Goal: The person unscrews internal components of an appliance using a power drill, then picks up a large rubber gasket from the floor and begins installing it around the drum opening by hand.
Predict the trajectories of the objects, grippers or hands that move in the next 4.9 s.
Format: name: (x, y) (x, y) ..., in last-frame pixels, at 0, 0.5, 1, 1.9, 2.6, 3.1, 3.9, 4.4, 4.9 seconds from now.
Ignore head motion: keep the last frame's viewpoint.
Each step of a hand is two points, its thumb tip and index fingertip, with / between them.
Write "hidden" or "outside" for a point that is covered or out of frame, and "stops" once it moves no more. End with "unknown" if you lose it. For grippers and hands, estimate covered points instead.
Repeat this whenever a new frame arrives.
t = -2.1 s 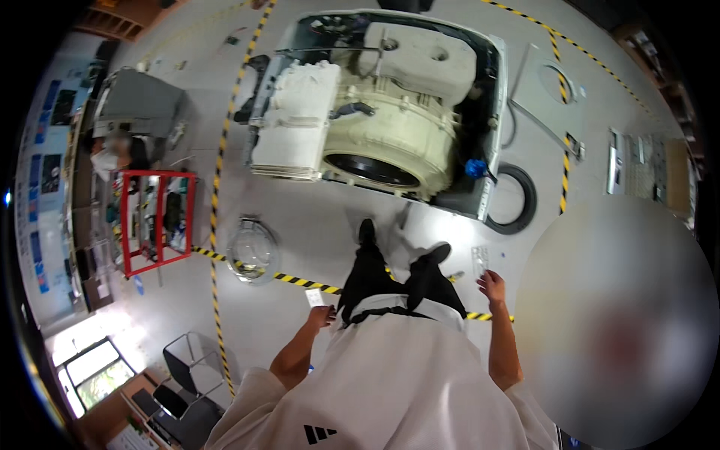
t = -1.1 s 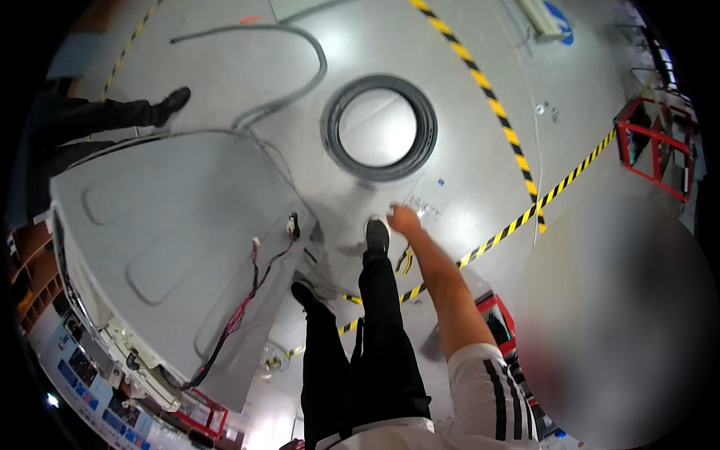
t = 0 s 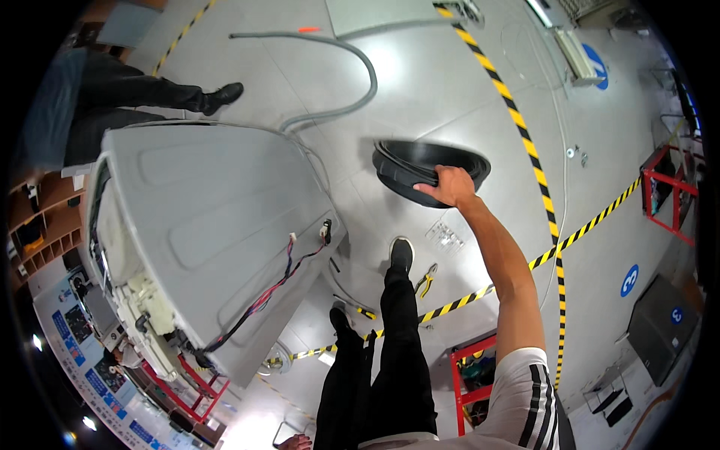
black rubber ring gasket: (430, 172) (401, 381) outside outside outside outside (244, 449) (238, 443) (206, 438)
left hand: (295, 439)/(302, 435) (303, 410)/(308, 408) (261, 440)/(288, 433) outside outside outside outside outside outside
right hand: (419, 191)/(439, 180) (417, 402)/(451, 383) outside outside/(259, 449) (273, 420)/(280, 413) (247, 419)/(244, 415) (207, 404)/(199, 390) (179, 414)/(170, 400) (167, 437)/(163, 426)

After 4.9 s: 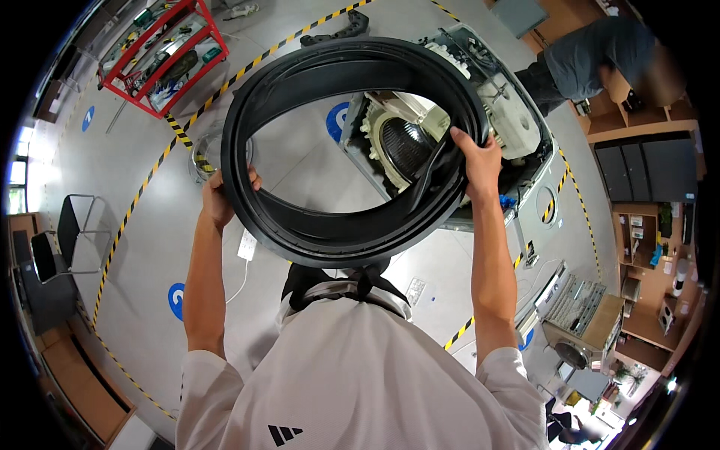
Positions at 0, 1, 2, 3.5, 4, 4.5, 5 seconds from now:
black rubber ring gasket: (353, 152) (373, 169) (323, 214) (378, 240) (382, 231) (354, 247) (318, 253)
left hand: (228, 168)/(247, 165) (392, 220)/(381, 182) (349, 151)/(318, 184) (397, 118)/(402, 91) (390, 150)/(373, 101) (326, 179)/(348, 139) (313, 172)/(333, 153)
right hand: (456, 129)/(458, 126) (412, 119)/(409, 128) (366, 194)/(344, 159) (464, 171)/(455, 155) (470, 147)/(435, 137) (398, 162)/(387, 193) (356, 186)/(379, 162)

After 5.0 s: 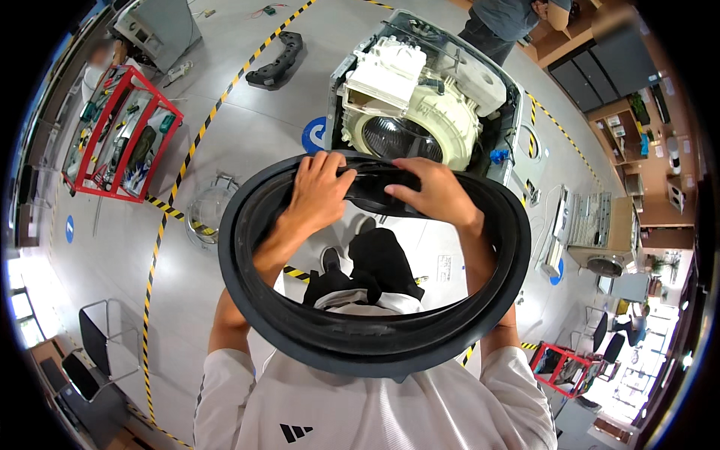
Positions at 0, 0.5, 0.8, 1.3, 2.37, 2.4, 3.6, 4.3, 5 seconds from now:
black rubber ring gasket: (375, 264) (355, 226) (375, 173) (372, 147) (349, 231) (349, 231) (369, 202) (361, 230) (369, 228)
left hand: (338, 195)/(351, 171) (314, 156)/(330, 137) (340, 121)/(351, 97) (348, 81)/(345, 52) (386, 147)/(380, 144) (387, 148)/(381, 144) (374, 181)/(374, 166) (379, 183)/(382, 173) (368, 192)/(371, 184)
right hand: (388, 193)/(397, 165) (371, 166)/(369, 112) (396, 119)/(394, 74) (405, 95)/(399, 64) (409, 175)/(418, 172) (408, 176)/(417, 173) (392, 197)/(403, 195) (394, 203)/(407, 200) (394, 200)/(394, 198)

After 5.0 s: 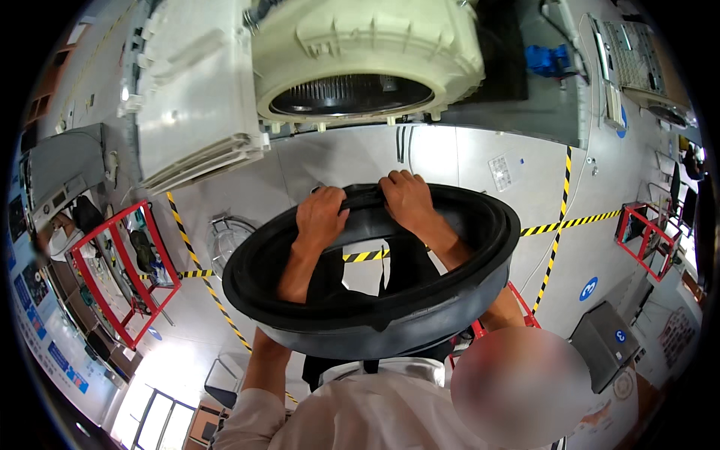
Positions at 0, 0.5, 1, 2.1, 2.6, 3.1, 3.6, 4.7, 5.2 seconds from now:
black rubber ring gasket: (371, 271) (364, 225) (366, 190) (360, 182) (361, 182) (360, 180) (360, 175) (357, 165) (364, 174)
left hand: (343, 210)/(339, 201) (336, 169)/(336, 163) (342, 151)/(340, 146) (340, 145)/(340, 142) (337, 142)/(339, 134) (334, 135)/(337, 127) stops
right hand: (387, 192)/(386, 189) (375, 162)/(374, 156) (374, 141)/(371, 139) (374, 141)/(371, 137) (375, 132)/(369, 128) stops

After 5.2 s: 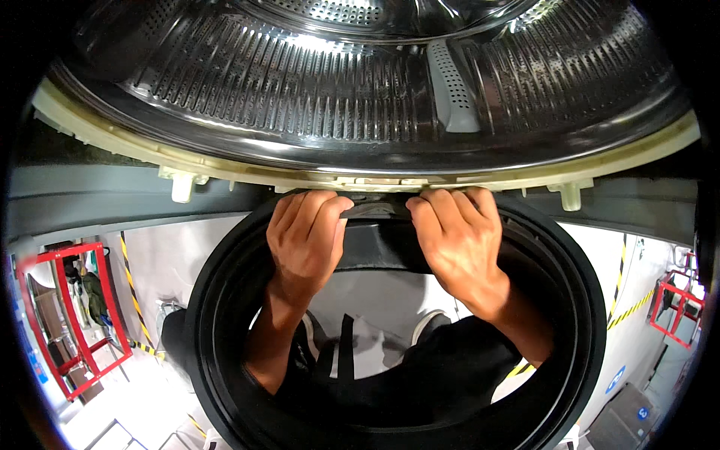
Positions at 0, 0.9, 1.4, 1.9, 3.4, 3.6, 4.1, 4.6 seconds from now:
black rubber ring gasket: (397, 333) (380, 348) (377, 338) (380, 350) (381, 341) stops

